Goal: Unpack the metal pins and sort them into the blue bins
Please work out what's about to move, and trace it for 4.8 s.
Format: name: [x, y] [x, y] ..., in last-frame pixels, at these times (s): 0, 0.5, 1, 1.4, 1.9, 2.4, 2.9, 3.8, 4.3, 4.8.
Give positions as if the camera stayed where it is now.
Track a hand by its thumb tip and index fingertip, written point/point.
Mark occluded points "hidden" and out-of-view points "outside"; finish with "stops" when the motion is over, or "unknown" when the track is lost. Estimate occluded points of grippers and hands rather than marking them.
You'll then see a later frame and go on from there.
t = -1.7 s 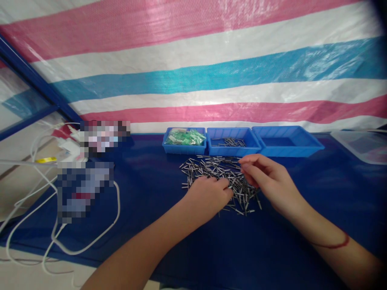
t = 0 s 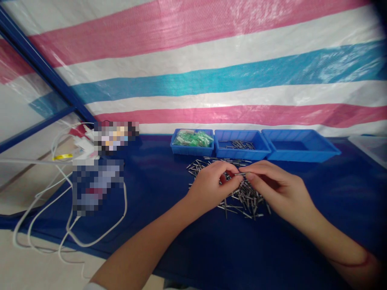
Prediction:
small metal pin: [240, 174] [239, 172] [244, 146] hidden hidden hidden hidden hidden hidden hidden
small metal pin: hidden hidden hidden hidden hidden hidden hidden hidden [244, 176] [241, 168]
left hand: [241, 179]/[239, 178] [235, 172]/[229, 169] [223, 170]/[222, 170] [227, 191]/[221, 195] [229, 187]/[224, 189] [227, 186]/[223, 188] [222, 177]/[219, 178] [243, 176]/[241, 178] [241, 177]/[242, 179] [237, 175]/[240, 177]
right hand: [247, 178]/[238, 171] [242, 176]/[236, 180] [248, 143]/[246, 146] [264, 159]/[257, 160] [257, 166]/[249, 168] [251, 172]/[244, 175] [243, 182]/[234, 180] [242, 180]/[236, 184] [247, 180]/[247, 180] [246, 167]/[255, 183]

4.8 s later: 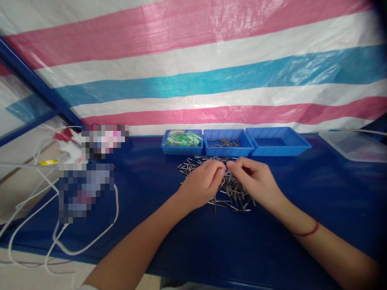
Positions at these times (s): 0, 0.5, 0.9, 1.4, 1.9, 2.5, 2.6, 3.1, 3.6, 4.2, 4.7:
small metal pin: [226, 165] [235, 141] hidden hidden hidden hidden hidden hidden hidden hidden hidden
small metal pin: hidden hidden hidden hidden hidden hidden hidden [224, 169] [226, 169] [229, 169] [228, 175]
left hand: [223, 171]/[226, 173] [205, 169]/[210, 172] [214, 180]/[213, 180] [215, 177]/[211, 178] [218, 180]/[212, 182] [214, 177]/[210, 178] [212, 175]/[210, 175] [220, 171]/[224, 168] [226, 173]/[224, 169] [225, 171]/[227, 170] [227, 178]/[230, 181]
right hand: [230, 164]/[239, 178] [238, 139]/[235, 145] [239, 157]/[237, 159] [234, 163]/[232, 166] [232, 165]/[230, 168] [232, 166]/[229, 169] [231, 167]/[229, 169] [227, 176]/[222, 170] [227, 176]/[221, 176] [229, 173]/[227, 172] [231, 179]/[239, 187]

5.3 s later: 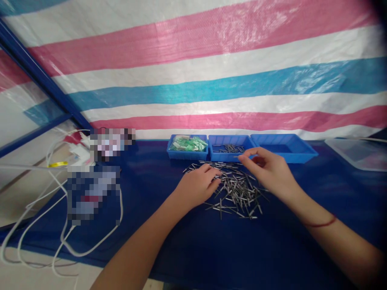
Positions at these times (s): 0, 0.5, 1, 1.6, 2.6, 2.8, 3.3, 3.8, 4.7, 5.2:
small metal pin: [238, 160] [231, 147] hidden hidden hidden hidden hidden hidden hidden hidden
small metal pin: hidden hidden hidden hidden hidden hidden [225, 174] [227, 175] [231, 176] [235, 178]
left hand: [220, 181]/[221, 176] [222, 185]/[221, 185] [228, 192]/[230, 189] [224, 190]/[223, 188] [227, 188]/[223, 187] [228, 188]/[224, 188] [224, 175]/[218, 177] [229, 176]/[227, 178] [229, 179]/[232, 177] [235, 185]/[236, 188]
right hand: [239, 158]/[241, 159] [234, 148]/[237, 145] [240, 169]/[238, 167] [237, 172]/[235, 171] [237, 175]/[232, 175] [235, 176]/[231, 176] [230, 183]/[226, 181] [230, 184]/[226, 185] [233, 182]/[236, 182] [238, 182]/[243, 193]

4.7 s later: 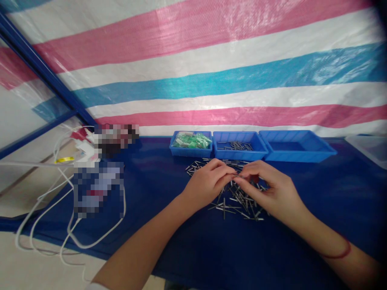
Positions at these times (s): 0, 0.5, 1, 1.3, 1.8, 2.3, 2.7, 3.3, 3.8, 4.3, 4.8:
small metal pin: [236, 175] [240, 177] [240, 142] hidden hidden hidden hidden hidden hidden hidden hidden
left hand: [234, 177]/[237, 176] [241, 184]/[242, 187] [216, 166]/[220, 161] [202, 165]/[209, 165] [241, 194]/[246, 187] [249, 196]/[242, 193] [244, 192]/[238, 193] [244, 192]/[237, 190] [247, 183]/[245, 182] [248, 183]/[244, 177] [244, 180]/[244, 180]
right hand: [239, 181]/[242, 181] [244, 181]/[249, 193] [244, 141]/[244, 142] [251, 156]/[248, 157] [248, 165]/[246, 167] [245, 168]/[243, 171] [245, 168]/[242, 170] [242, 171]/[240, 172] [240, 168]/[241, 180] [249, 171]/[244, 172] [242, 177]/[241, 175]

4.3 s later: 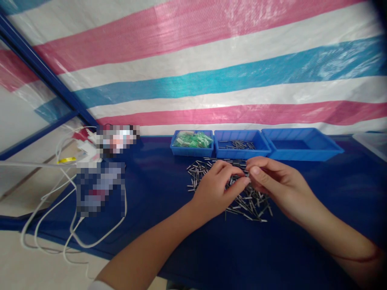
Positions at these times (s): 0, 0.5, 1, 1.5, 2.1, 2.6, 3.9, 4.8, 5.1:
small metal pin: [247, 174] [240, 175] [237, 175] [237, 169] [239, 168] [252, 144] hidden hidden hidden
left hand: [250, 183]/[246, 177] [246, 180]/[246, 180] [245, 182]/[242, 181] [237, 173]/[236, 171] [234, 170]/[231, 166] [229, 165]/[229, 164] [239, 169]/[240, 171] [245, 178]/[245, 183] [242, 176]/[240, 173]
right hand: [251, 171]/[246, 171] [244, 177]/[243, 175] [245, 179]/[238, 175] [245, 174]/[237, 170] [244, 169]/[240, 176] [257, 142]/[251, 144] [240, 172]/[238, 167] [243, 177]/[236, 171] [245, 176]/[234, 168]

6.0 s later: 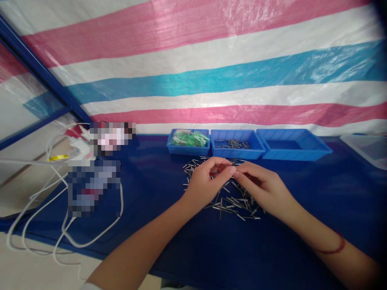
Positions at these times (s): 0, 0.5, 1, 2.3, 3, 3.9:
small metal pin: [235, 168] [245, 141] hidden hidden hidden hidden
left hand: [234, 170]/[232, 167] [210, 155]/[212, 150] [241, 185]/[250, 179] [243, 187]/[237, 184] [234, 176]/[237, 172] [241, 177]/[242, 176]
right hand: [234, 175]/[228, 178] [247, 136]/[242, 143] [252, 157]/[248, 162] [246, 167]/[243, 173] [248, 166]/[243, 171] [242, 175]/[237, 173]

